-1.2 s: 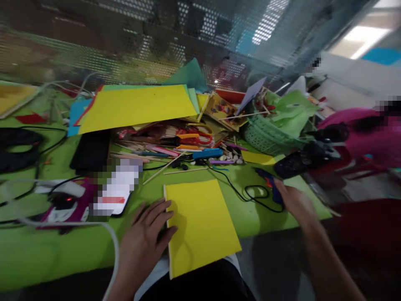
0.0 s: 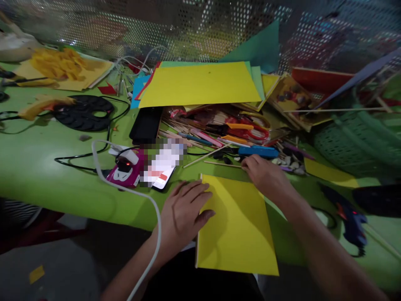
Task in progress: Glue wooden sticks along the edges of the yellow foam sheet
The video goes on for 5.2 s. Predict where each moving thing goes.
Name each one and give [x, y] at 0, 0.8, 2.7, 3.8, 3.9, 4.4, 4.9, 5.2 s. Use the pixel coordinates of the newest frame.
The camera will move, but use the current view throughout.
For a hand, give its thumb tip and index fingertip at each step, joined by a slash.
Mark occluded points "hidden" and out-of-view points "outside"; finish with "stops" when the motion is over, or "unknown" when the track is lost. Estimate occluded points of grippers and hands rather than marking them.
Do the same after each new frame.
thin wooden stick: [226, 165] [229, 167] [230, 180] [235, 179] stops
left hand: [211, 209]/[215, 196] [209, 203]/[212, 193] [209, 202]/[212, 191] [208, 200]/[209, 191] stops

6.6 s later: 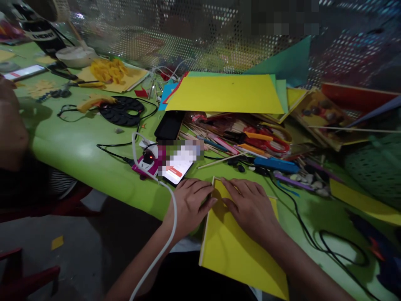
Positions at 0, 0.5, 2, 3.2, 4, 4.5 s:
yellow foam sheet: [241, 244] [241, 244] [241, 244] [241, 244] [241, 244] [243, 232]
left hand: [213, 198]/[216, 189] [213, 198]/[215, 190] [221, 196]/[229, 183] [226, 187]/[229, 179] [237, 181]/[231, 184] [227, 181]/[224, 184]
right hand: [227, 196]/[221, 180] [223, 196]/[216, 179] [274, 209]/[268, 195] [302, 212]/[299, 198] [301, 213]/[295, 202] [303, 215]/[297, 204]

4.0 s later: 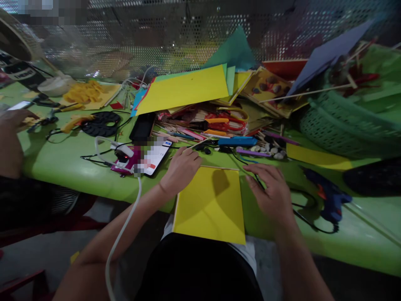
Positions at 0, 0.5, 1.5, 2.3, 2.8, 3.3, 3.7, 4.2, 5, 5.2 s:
yellow foam sheet: [210, 203] [209, 203] [206, 200] [210, 198] [208, 193] [204, 195] stops
thin wooden stick: [216, 167] [210, 166] [187, 160] stops
long wooden stick: hidden hidden hidden hidden hidden hidden hidden hidden [164, 127] [154, 109]
left hand: [200, 163]/[198, 166] [192, 164]/[191, 168] [175, 171]/[175, 174] [164, 188]/[166, 186] [161, 196]/[163, 195] [179, 176]/[183, 175] [183, 181]/[186, 174] [182, 182]/[186, 172] stops
right hand: [249, 176]/[244, 168] [249, 177]/[245, 170] [251, 180]/[246, 173] [235, 207]/[228, 192] [233, 200]/[223, 185] [223, 166]/[214, 158] [191, 136]/[188, 136] [201, 115]/[199, 117] [167, 126]/[168, 127] [153, 111]/[155, 109]

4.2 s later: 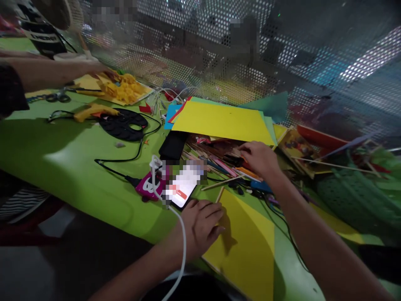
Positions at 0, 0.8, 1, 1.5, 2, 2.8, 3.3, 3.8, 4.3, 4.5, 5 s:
long wooden stick: hidden [199, 149] [213, 136] [273, 189] [259, 213] [251, 204] stops
left hand: [224, 227]/[226, 213] [224, 229]/[223, 216] [223, 230]/[224, 216] [227, 209]/[228, 201] [230, 207]/[232, 210] [223, 203]/[227, 198] [223, 203]/[227, 200] [230, 208]/[233, 196] [227, 202]/[227, 190] [226, 202]/[226, 191] [228, 204]/[230, 192]
right hand: [242, 151]/[237, 151] [203, 150]/[203, 151] [212, 138]/[214, 137] [287, 183]/[291, 178] [290, 219]/[283, 213] [268, 219]/[258, 213] [266, 218]/[255, 212] [265, 216]/[255, 211] [264, 215]/[260, 213] stops

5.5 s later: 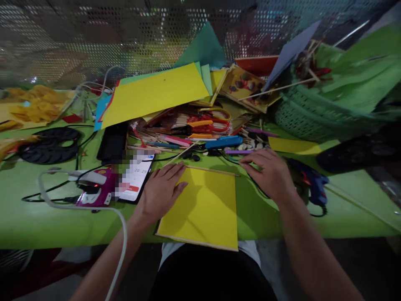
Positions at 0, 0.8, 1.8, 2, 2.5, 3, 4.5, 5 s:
long wooden stick: [212, 171] [212, 169] [217, 171] [208, 170] [188, 168] [167, 160] [184, 153] [190, 153]
orange-handled cutting pliers: [195, 129] [195, 129] [195, 129] [195, 129] [195, 129] [195, 129] [224, 129] [227, 130]
left hand: [185, 182]/[187, 167] [185, 182]/[187, 166] [212, 175]/[215, 163] [223, 171]/[222, 172] [216, 170]/[217, 174] [192, 146]/[195, 149] [215, 143]/[212, 150] [221, 148]/[216, 155]
right hand: [242, 163]/[241, 163] [239, 172]/[238, 174] [241, 170]/[241, 172] [237, 169]/[236, 171] [229, 167]/[229, 168] [209, 131]/[204, 124] [227, 131]/[225, 139] [232, 133]/[212, 140]

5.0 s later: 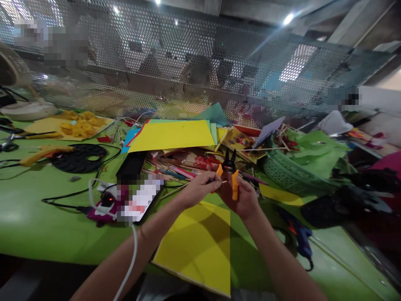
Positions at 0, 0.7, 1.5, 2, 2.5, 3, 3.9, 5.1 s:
long wooden stick: [200, 184] [188, 182] [186, 186] [186, 186] [186, 186] [187, 187] [190, 188] [194, 184]
orange-handled cutting pliers: [228, 171] [222, 177] [222, 180] [222, 178] [224, 177] [224, 177] [228, 178] [224, 180]
left hand: [224, 184]/[220, 189] [214, 172]/[214, 175] [213, 175]/[214, 179] [212, 176]/[211, 179] [211, 175]/[208, 182] [213, 176]/[207, 184] [214, 176]/[212, 181] [213, 176]/[217, 178]
right hand: [232, 175]/[217, 177] [217, 189]/[216, 179] [218, 189]/[215, 182] [218, 186]/[217, 182] [218, 187]/[214, 177] [218, 187]/[215, 179] [220, 185]/[220, 181] [221, 184]/[225, 191]

